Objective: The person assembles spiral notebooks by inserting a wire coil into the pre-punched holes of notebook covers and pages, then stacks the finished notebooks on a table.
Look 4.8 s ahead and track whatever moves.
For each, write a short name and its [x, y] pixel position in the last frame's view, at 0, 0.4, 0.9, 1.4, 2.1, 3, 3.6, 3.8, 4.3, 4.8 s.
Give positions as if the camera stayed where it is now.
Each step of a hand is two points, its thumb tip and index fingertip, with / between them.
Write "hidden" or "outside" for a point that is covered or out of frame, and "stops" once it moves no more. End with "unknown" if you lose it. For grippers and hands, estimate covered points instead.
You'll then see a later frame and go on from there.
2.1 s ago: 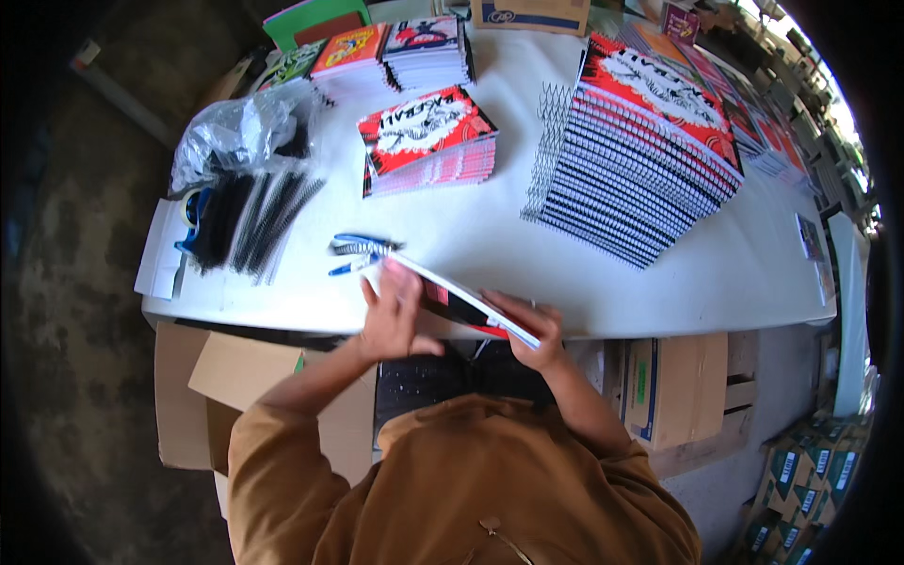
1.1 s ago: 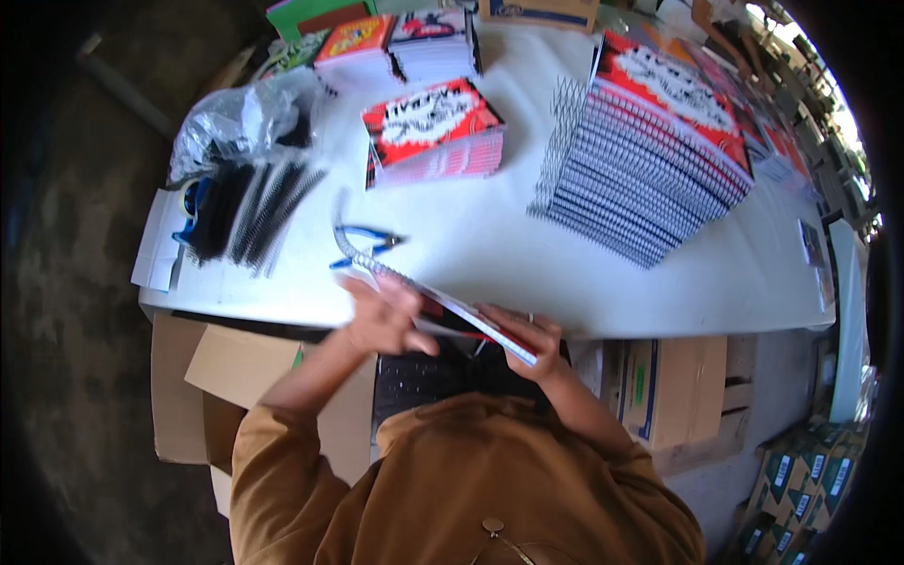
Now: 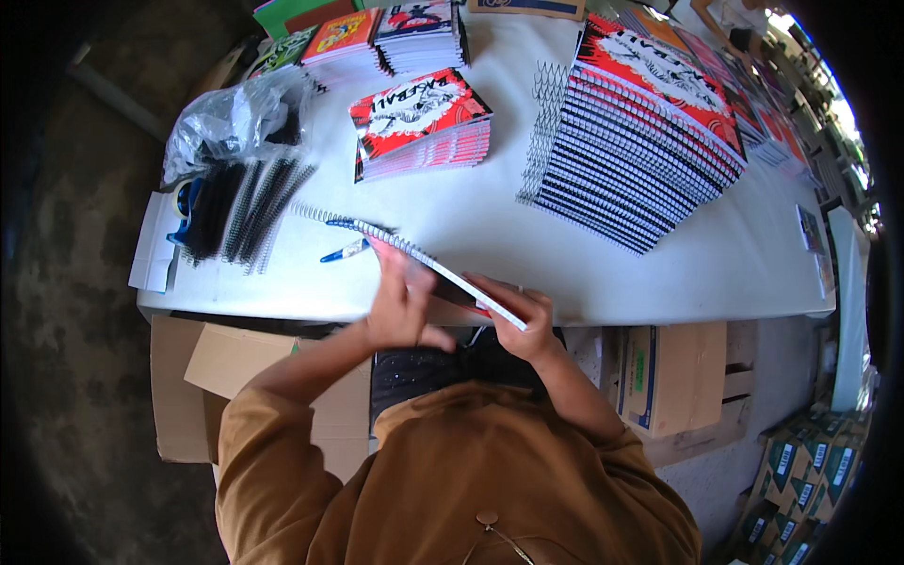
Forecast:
red baseball notebook: [445, 281] [433, 283] [430, 271] [439, 274] [594, 246] [666, 79] stops
red baseball notebook: [420, 110] [420, 110] [420, 110] [420, 110] [420, 110] [420, 110] [437, 120] [453, 188] [460, 253] [461, 251]
black wire coil: [370, 230] [388, 251] [392, 231] [405, 230] [592, 219] [653, 106] hidden hidden hidden hidden
left hand: [449, 347]/[428, 269] [454, 341]/[443, 279] [477, 369]/[460, 283] [502, 355]/[490, 272] [498, 195]/[513, 159] [545, 35]/[552, 73] [402, 181]/[401, 172] [387, 250]/[370, 213] [353, 232]/[351, 209] [297, 198]/[283, 193]
right hand: [490, 300]/[475, 275] [480, 300]/[468, 274] [469, 305]/[454, 273] [452, 303]/[446, 268] [619, 263]/[639, 230] [738, 153]/[741, 140] [530, 243]/[524, 221] [534, 228]/[526, 208] [503, 258]/[497, 238] [509, 256]/[504, 229]

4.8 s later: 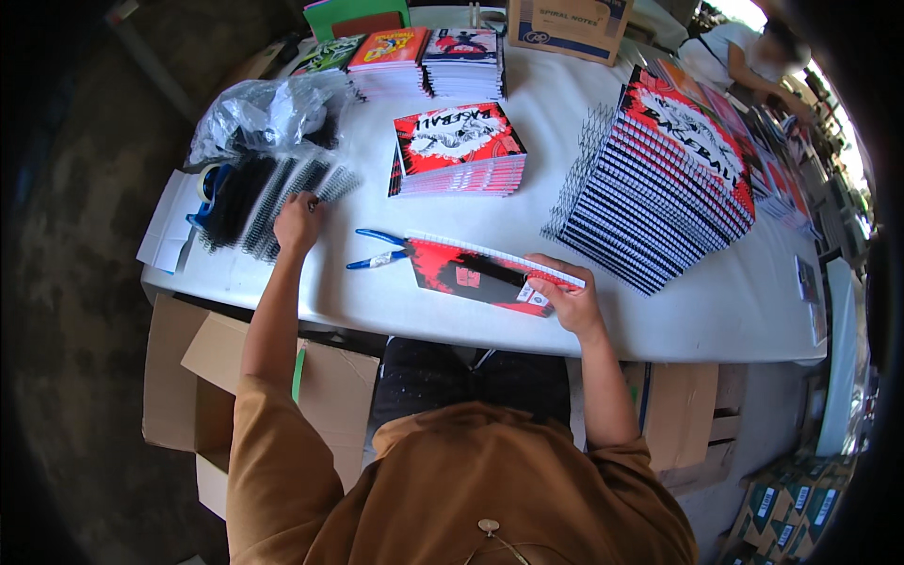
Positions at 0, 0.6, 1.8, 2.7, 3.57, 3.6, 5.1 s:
red baseball notebook: [487, 275] [502, 269] [500, 283] [469, 313] [463, 329] [467, 325] [490, 309]
black wire coil: [314, 202] [405, 234] [425, 235] [405, 263] [410, 286] [413, 278] [440, 268]
left hand: [322, 204]/[308, 197] [415, 225]/[409, 248] [422, 245]/[424, 221] [437, 315]/[385, 243] [462, 331]/[403, 253] [465, 352]/[422, 277] [507, 303]/[523, 289]
right hand: [531, 284]/[528, 258] [543, 279]/[538, 255] [540, 301]/[528, 275] [499, 331]/[498, 309] [480, 343]/[478, 317] [483, 340]/[483, 313] [488, 313]/[490, 290]

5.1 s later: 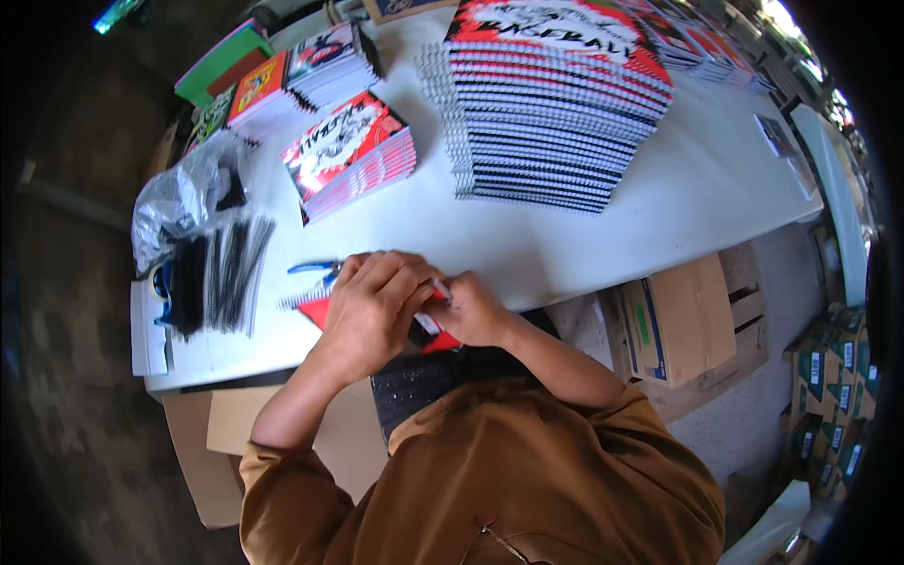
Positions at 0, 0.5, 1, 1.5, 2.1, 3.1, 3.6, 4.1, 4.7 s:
red baseball notebook: [403, 311] [458, 298] outside [569, 18] [561, 21] stops
red baseball notebook: [343, 144] [343, 144] [343, 144] [343, 144] [343, 144] [332, 152] [332, 154] [328, 142] [325, 221]
black wire coil: [346, 288] [407, 280] hidden hidden hidden hidden hidden hidden hidden
left hand: [421, 296]/[429, 276] [476, 279]/[455, 239] outside [445, 18]/[441, 34] [429, 30]/[443, 62] [345, 185]/[338, 179] [350, 173]/[345, 162] [345, 166]/[332, 159] [297, 279]/[269, 254]
right hand: [418, 308]/[410, 285] [460, 293]/[454, 243] [675, 59]/[686, 51] [670, 64]/[664, 48] [664, 64]/[657, 51] [520, 220]/[547, 179] [420, 260]/[422, 227] [413, 271]/[406, 248] [403, 219]/[392, 200]

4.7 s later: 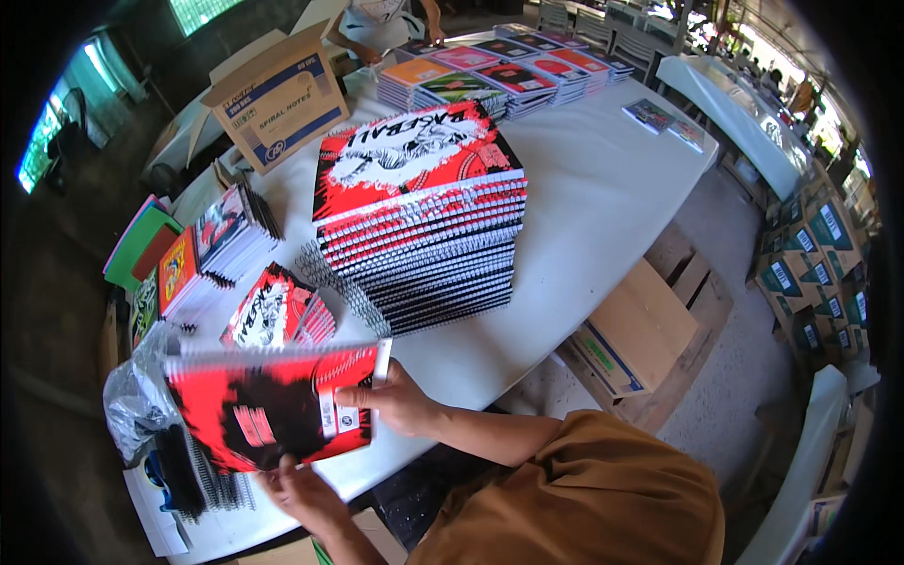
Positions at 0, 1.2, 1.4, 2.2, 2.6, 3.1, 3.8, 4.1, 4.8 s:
red baseball notebook: [280, 407] [362, 428] [364, 426] [367, 426] [375, 423] [373, 434] [364, 457] [368, 463] [372, 457]
black wire coil: hidden [238, 441] [221, 450] [287, 458] [289, 440] [294, 440] [274, 464] [278, 474] [291, 452]
left hand: [276, 459]/[245, 442] [241, 435]/[234, 438] [219, 442]/[214, 441] [285, 429]/[302, 442] [305, 446]/[286, 421] [319, 446]/[283, 417] [338, 465]/[254, 458] [336, 465]/[235, 467] [395, 469]/[315, 446]
right hand: [340, 395]/[326, 377] [405, 402]/[386, 392] [405, 395]/[386, 385] [412, 397]/[390, 394] [418, 401]/[397, 392] [416, 412]/[389, 410] [412, 439]/[385, 437] stops

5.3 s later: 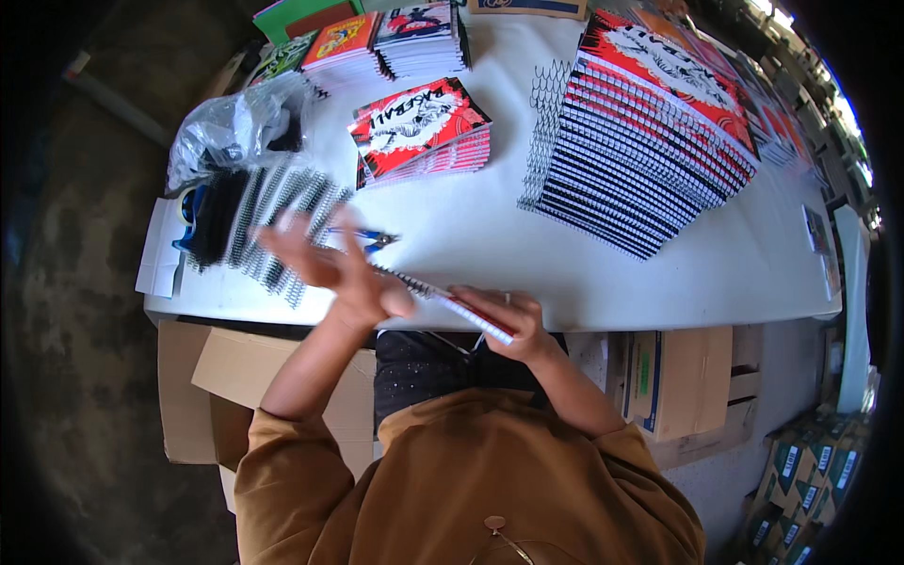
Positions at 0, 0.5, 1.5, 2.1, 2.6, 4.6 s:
red baseball notebook: [445, 304] [435, 273] [431, 266] [506, 275] [672, 77] [672, 77]
red baseball notebook: [418, 124] [418, 124] [418, 124] [418, 124] [418, 124] [468, 280]
black wire coil: [381, 271] [420, 255] [432, 247] [500, 237] [663, 107] hidden
left hand: [448, 325]/[392, 261] [479, 364]/[465, 293] [508, 356]/[500, 276] [506, 257]/[508, 197] [596, 65]/[582, 53] [331, 231]/[325, 220]
right hand: [479, 310]/[463, 293] [476, 299]/[464, 271] [475, 286]/[473, 254] [556, 271]/[567, 231] [757, 162]/[754, 131] [512, 284]/[504, 263]

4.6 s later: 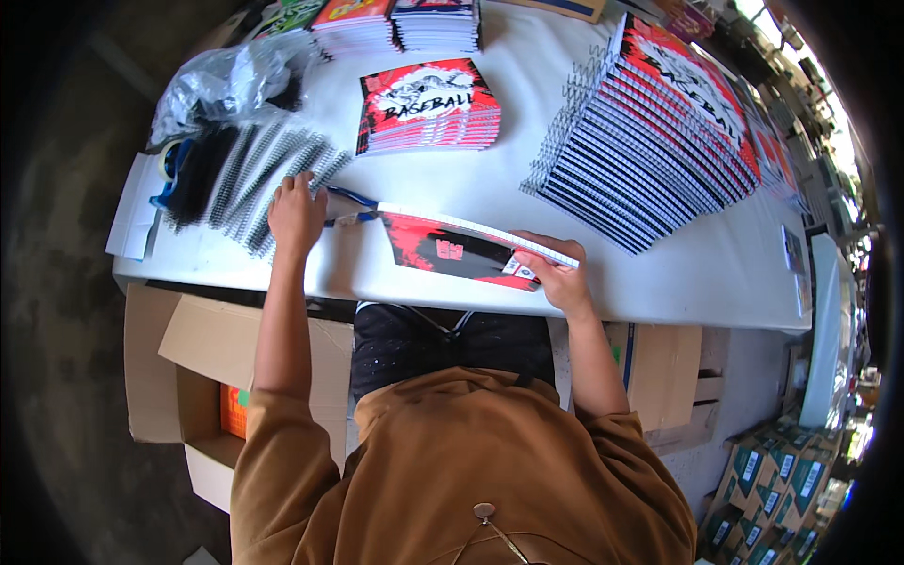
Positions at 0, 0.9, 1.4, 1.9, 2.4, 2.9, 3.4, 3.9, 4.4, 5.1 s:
red baseball notebook: [469, 251] [480, 232] [484, 233] [486, 234] [482, 240] [476, 263] [473, 271] [475, 274] [480, 246] [475, 232]
black wire coil: [311, 184] [354, 204] [351, 212] [382, 190] [382, 188] [373, 212] [372, 215] [389, 234] [423, 228] [451, 220]
left hand: [324, 191]/[318, 180] [377, 188]/[371, 207] [379, 177]/[370, 193] [389, 199]/[397, 173] [432, 223]/[407, 150] [434, 307]/[400, 236] [436, 304]/[392, 211] [457, 335]/[439, 258] [480, 352]/[475, 281] [510, 328]/[512, 262]
right hand: [516, 258]/[510, 237] [529, 242]/[526, 220] [529, 246]/[525, 225] [526, 252]/[516, 232] [517, 262]/[505, 239] [504, 277]/[494, 255] [486, 294]/[483, 272] [478, 297]/[473, 274] [474, 287]/[476, 256] [478, 269]/[482, 241]

